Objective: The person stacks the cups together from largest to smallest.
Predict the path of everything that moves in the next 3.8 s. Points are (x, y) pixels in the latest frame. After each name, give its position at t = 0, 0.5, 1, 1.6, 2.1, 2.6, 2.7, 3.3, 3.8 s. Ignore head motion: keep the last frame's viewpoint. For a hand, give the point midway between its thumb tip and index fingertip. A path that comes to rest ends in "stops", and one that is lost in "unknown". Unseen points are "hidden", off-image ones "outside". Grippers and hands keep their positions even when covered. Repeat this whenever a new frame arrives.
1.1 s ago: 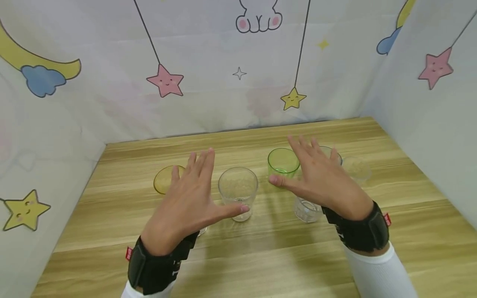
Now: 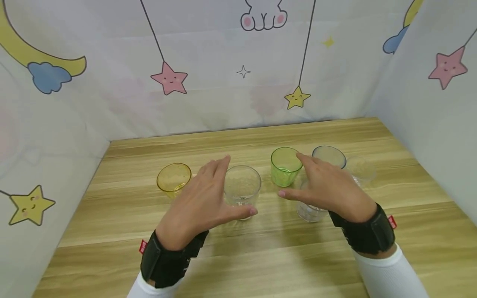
clear faceted plastic cup: (311, 207) (311, 207) (311, 207) (313, 205) (306, 195) (297, 187) (295, 185) (288, 174) (286, 170)
right hand: (283, 171) (288, 179) (292, 186) (296, 190) (295, 183) (289, 174) (288, 173) (283, 161) (284, 157)

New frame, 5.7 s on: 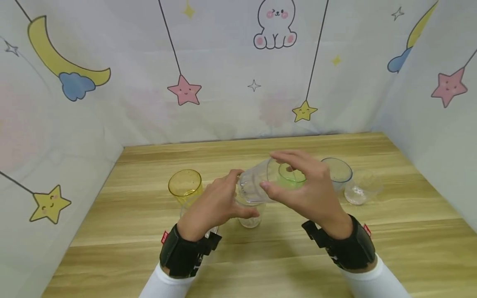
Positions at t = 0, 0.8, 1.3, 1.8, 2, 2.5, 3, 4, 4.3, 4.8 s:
left hand: (248, 193) (248, 195) (250, 193) (246, 184) (243, 184) (242, 182) (239, 181) (226, 195) (219, 203) (214, 206)
right hand: (263, 169) (244, 172) (239, 176) (239, 178) (240, 178) (242, 175) (243, 178) (245, 179) (247, 178) (248, 181)

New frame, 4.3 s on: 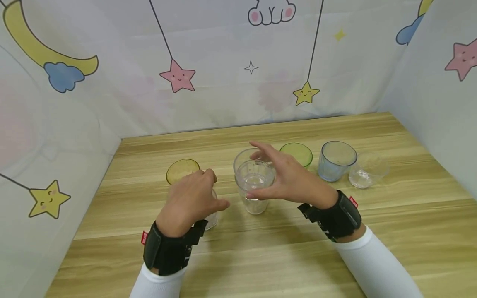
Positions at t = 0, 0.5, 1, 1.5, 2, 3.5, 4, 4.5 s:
clear faceted plastic cup: (209, 215) (209, 215) (211, 213) (213, 211) (215, 206) (218, 194) (219, 191) (218, 185)
left hand: (217, 194) (212, 197) (212, 199) (214, 197) (216, 195) (220, 183) (221, 181) (221, 177)

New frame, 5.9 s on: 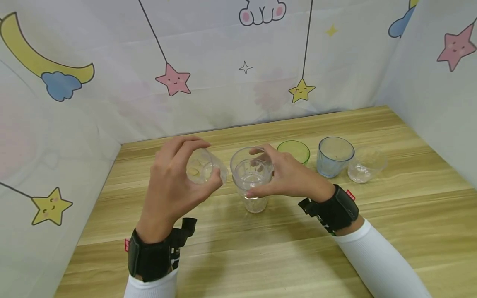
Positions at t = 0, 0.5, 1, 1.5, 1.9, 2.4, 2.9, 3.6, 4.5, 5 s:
clear faceted plastic cup: (203, 168) (202, 163) (201, 159) (217, 156) (224, 156) (234, 156) (245, 160) stops
left hand: (209, 158) (201, 150) (195, 149) (202, 149) (205, 150) (218, 150) (241, 152) (247, 151) (247, 153) (242, 156)

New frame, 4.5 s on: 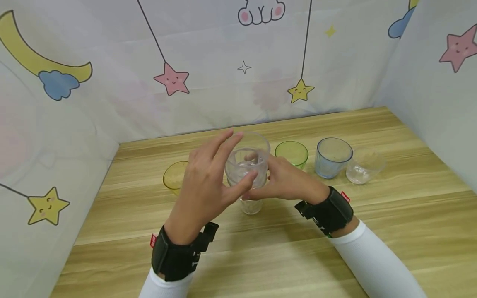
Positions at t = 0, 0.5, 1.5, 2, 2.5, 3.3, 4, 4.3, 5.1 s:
left hand: (244, 154) (239, 157) (220, 161) (215, 162) (208, 166) (201, 166) (196, 166) (193, 167) (188, 167)

